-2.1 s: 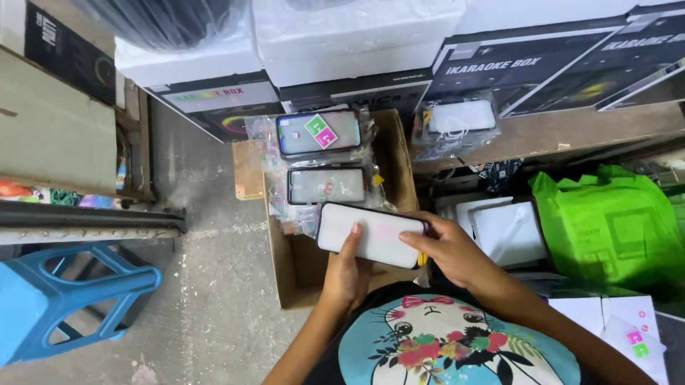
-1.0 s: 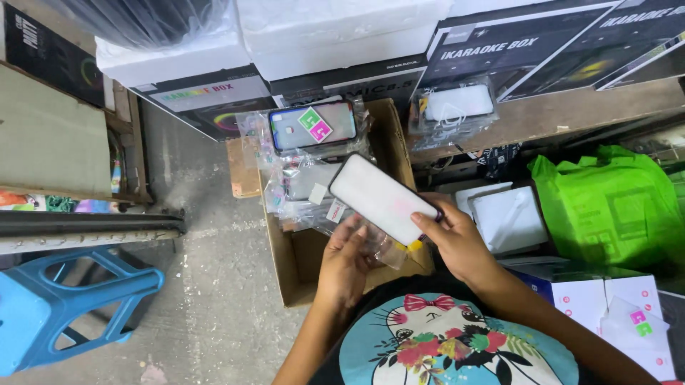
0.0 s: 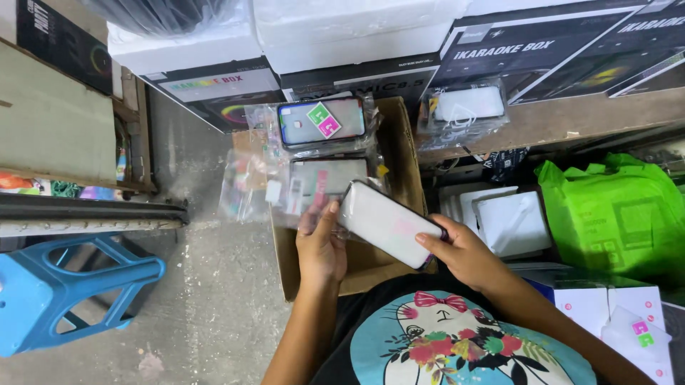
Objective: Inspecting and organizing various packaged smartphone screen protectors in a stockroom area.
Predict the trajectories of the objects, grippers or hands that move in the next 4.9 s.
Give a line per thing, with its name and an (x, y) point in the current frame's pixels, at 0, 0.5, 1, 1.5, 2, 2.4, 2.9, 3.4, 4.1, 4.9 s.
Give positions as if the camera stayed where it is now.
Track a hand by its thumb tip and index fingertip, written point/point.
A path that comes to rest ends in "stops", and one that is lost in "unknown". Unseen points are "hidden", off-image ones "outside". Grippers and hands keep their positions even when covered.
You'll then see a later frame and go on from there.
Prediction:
purple-edged phone case with white insert: (392, 225) (371, 212) (367, 203) (364, 194) (365, 197) (371, 200) (359, 195) (394, 207) (410, 214) (380, 193)
clear plastic sleeve with yellow tab: (294, 192) (346, 198) (366, 201) (365, 195) (366, 197) (370, 198) (361, 194) (392, 201) (408, 202) (376, 187)
left hand: (331, 207)/(325, 198) (372, 215)/(366, 205) (373, 217)/(372, 205) (382, 222)/(381, 209) (376, 219)/(376, 203) (377, 218)/(377, 202) (374, 216)/(369, 199) (391, 231)/(400, 218) (407, 250)/(409, 228) (384, 217)/(386, 209)
right hand: (420, 237)/(414, 231) (412, 232)/(417, 215) (412, 241)/(423, 210) (415, 237)/(419, 220) (407, 235)/(412, 217) (411, 236)/(411, 225) (419, 244)/(418, 242) (408, 229)/(407, 220) (408, 226)/(420, 177) (403, 231)/(400, 209)

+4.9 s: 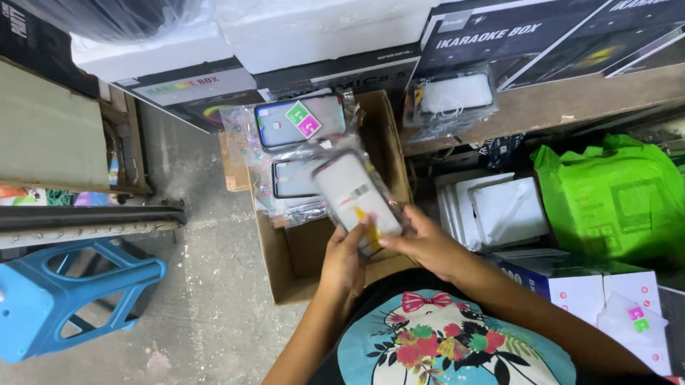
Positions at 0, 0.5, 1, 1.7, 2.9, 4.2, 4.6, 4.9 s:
purple-edged phone case with white insert: (356, 200) (382, 192) (451, 138) (447, 96) stops
clear plastic sleeve with yellow tab: (353, 195) (372, 192) (438, 141) (437, 101) (446, 97) stops
black-edged phone case: (299, 178) (299, 178) (299, 178) (299, 178) (299, 178) (321, 199) (328, 211) (343, 223)
clear plastic sleeve with barcode: (292, 180) (292, 180) (292, 180) (292, 180) (292, 180) (312, 200) (319, 208) (334, 217)
left hand: (367, 221)/(369, 212) (374, 201)/(375, 193) (403, 168)/(402, 168) (414, 127)/(411, 125) (341, 211)/(342, 206) (320, 205)/(329, 209) (325, 213)/(321, 203) (337, 221)/(336, 210)
right hand: (387, 234)/(384, 211) (426, 206)/(417, 199) (489, 146)/(486, 139) (475, 98)/(478, 91) (400, 154)/(403, 148) (364, 201)/(370, 180) (369, 217)/(363, 195) (379, 207)/(370, 204)

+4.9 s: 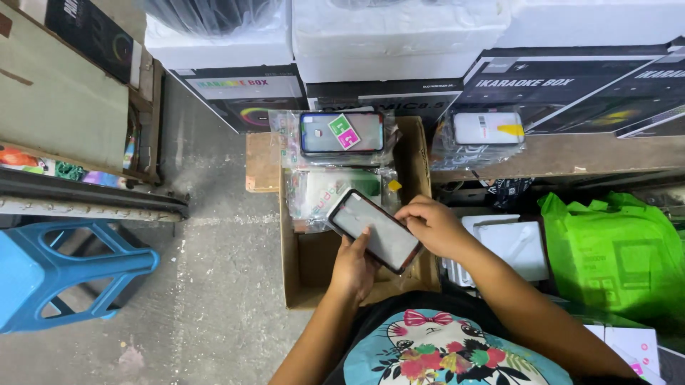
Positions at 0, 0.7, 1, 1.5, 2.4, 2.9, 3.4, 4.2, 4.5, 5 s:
black-edged phone case: (375, 231) (386, 237) (377, 232) (382, 234) (385, 227) (374, 223) (375, 215) (404, 194) (419, 203) (406, 208)
plain white screen protector packet: (367, 222) (383, 227) (411, 195) (389, 220) (384, 226) (373, 223) (374, 215) (404, 194) (418, 203) (406, 208)
clear plastic sleeve with barcode: (366, 224) (381, 227) (369, 222) (376, 221) (377, 214) (368, 212) (360, 208) (337, 205) (308, 211) (293, 214)
left hand: (365, 229)/(363, 219) (374, 232)/(380, 223) (364, 228)/(368, 217) (369, 219)/(377, 210) (361, 214)/(381, 207) (361, 212)/(367, 202) (356, 210)/(363, 196) (368, 220)/(375, 217) (340, 209)/(349, 202) (333, 207)/(343, 198)
right hand: (407, 220)/(399, 217) (410, 232)/(407, 216) (435, 209)/(434, 190) (415, 233)/(412, 211) (403, 236)/(406, 211) (401, 241)/(405, 212) (406, 233)/(407, 221) (437, 211)/(438, 200) (448, 222)/(447, 209) (437, 228)/(438, 216)

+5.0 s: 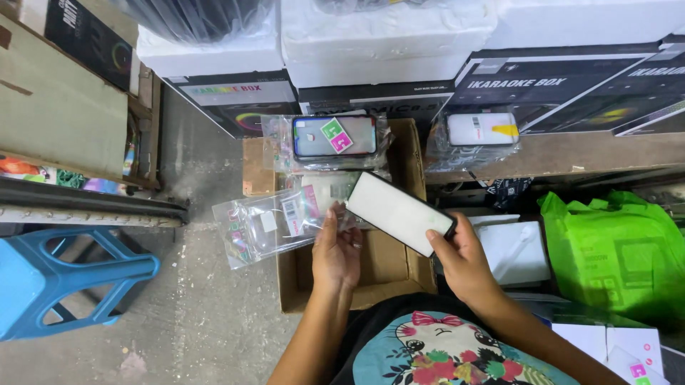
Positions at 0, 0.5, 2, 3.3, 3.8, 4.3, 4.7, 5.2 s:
black-edged phone case: (399, 214) (390, 223) (367, 227) (375, 209) (378, 211) (371, 215) (408, 201) (466, 164)
plain white screen protector packet: (399, 214) (390, 223) (367, 227) (375, 209) (378, 211) (371, 215) (408, 201) (466, 164)
clear plastic sleeve with barcode: (286, 221) (310, 200) (365, 224) (373, 209) (376, 209) (362, 212) (397, 199) (455, 164)
left hand: (327, 213)/(337, 204) (349, 212)/(357, 210) (362, 218)/(370, 213) (390, 237)/(388, 215) (397, 237)/(391, 218) (400, 228)/(387, 215) (341, 210)/(349, 211) (405, 185)/(408, 185)
right hand: (430, 233)/(431, 221) (424, 237)/(421, 225) (399, 267)/(411, 214) (402, 252)/(409, 248) (409, 238)/(418, 207) (413, 234)/(405, 226) (444, 215)/(439, 206) (499, 174)/(497, 163)

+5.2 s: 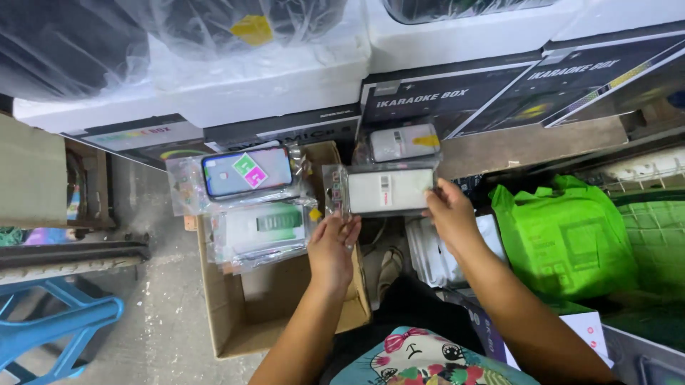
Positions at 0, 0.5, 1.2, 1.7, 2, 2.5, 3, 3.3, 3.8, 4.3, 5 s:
black-edged phone case: (391, 190) (406, 151) (404, 143) (407, 140) (400, 150) stops
plain white screen protector packet: (391, 190) (406, 151) (404, 143) (407, 140) (400, 150) stops
clear plastic sleeve with barcode: (381, 190) (398, 152) (398, 144) (401, 142) (393, 153) stops
green gradient phone case: (263, 226) (263, 226) (263, 226) (263, 226) (263, 226) (263, 226) (273, 237) (276, 241) (277, 247) (278, 257) (285, 261)
white screen protector packet with barcode label: hidden hidden hidden hidden hidden (273, 239) (276, 240) (278, 244) (280, 251) (281, 252) (302, 227)
clear plastic sleeve with small yellow tag: (261, 229) (261, 229) (261, 229) (261, 229) (261, 229) (261, 229) (270, 239) (272, 244) (274, 250) (275, 259) (281, 262)
left hand: (334, 218)/(338, 216) (364, 177)/(363, 176) (367, 172)/(361, 173) (376, 174)/(364, 173) (346, 222)/(349, 215) (263, 267)/(269, 262) (269, 261)/(275, 260) (266, 263)/(278, 259) (271, 254)/(281, 248) (274, 269)/(283, 254) (273, 277)/(281, 259)
right hand: (426, 195)/(425, 183) (435, 150)/(436, 143) (434, 137)/(444, 126) (438, 136)/(455, 120) (408, 175)/(415, 157) (304, 243)/(314, 232) (314, 245)/(319, 241) (319, 261)/(322, 256) (316, 271)/(319, 265) (320, 265)/(315, 255) (336, 236)/(335, 232)

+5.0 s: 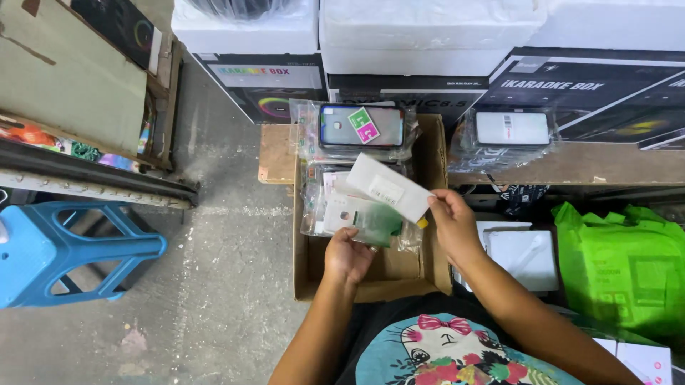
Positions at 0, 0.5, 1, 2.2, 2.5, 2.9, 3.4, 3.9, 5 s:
green gradient phone case: (364, 218) (365, 223) (367, 216) (350, 215) (353, 214) (353, 211) (368, 213) (393, 208) (415, 197)
white screen protector packet with barcode label: (391, 187) (381, 207) (373, 214) (353, 213) (358, 212) (362, 210) (377, 213) (394, 208) (415, 197)
clear plastic sleeve with small yellow tag: (360, 218) (359, 216) (361, 214) (353, 215) (355, 213) (356, 210) (361, 211) (367, 222) (315, 208)
left hand: (353, 230)/(360, 215) (355, 226)/(362, 212) (361, 229)/(369, 210) (346, 213)/(350, 204) (350, 213)/(352, 204) (350, 213)/(357, 204) (364, 214)/(375, 203) (361, 227)/(361, 198) (316, 208)/(329, 192)
right hand: (429, 200)/(426, 197) (421, 206)/(420, 202) (412, 210)/(412, 201) (417, 210)/(425, 198) (405, 220)/(408, 208) (403, 224)/(410, 208) (403, 220)/(407, 205) (414, 215)/(415, 203) (435, 208)/(440, 195)

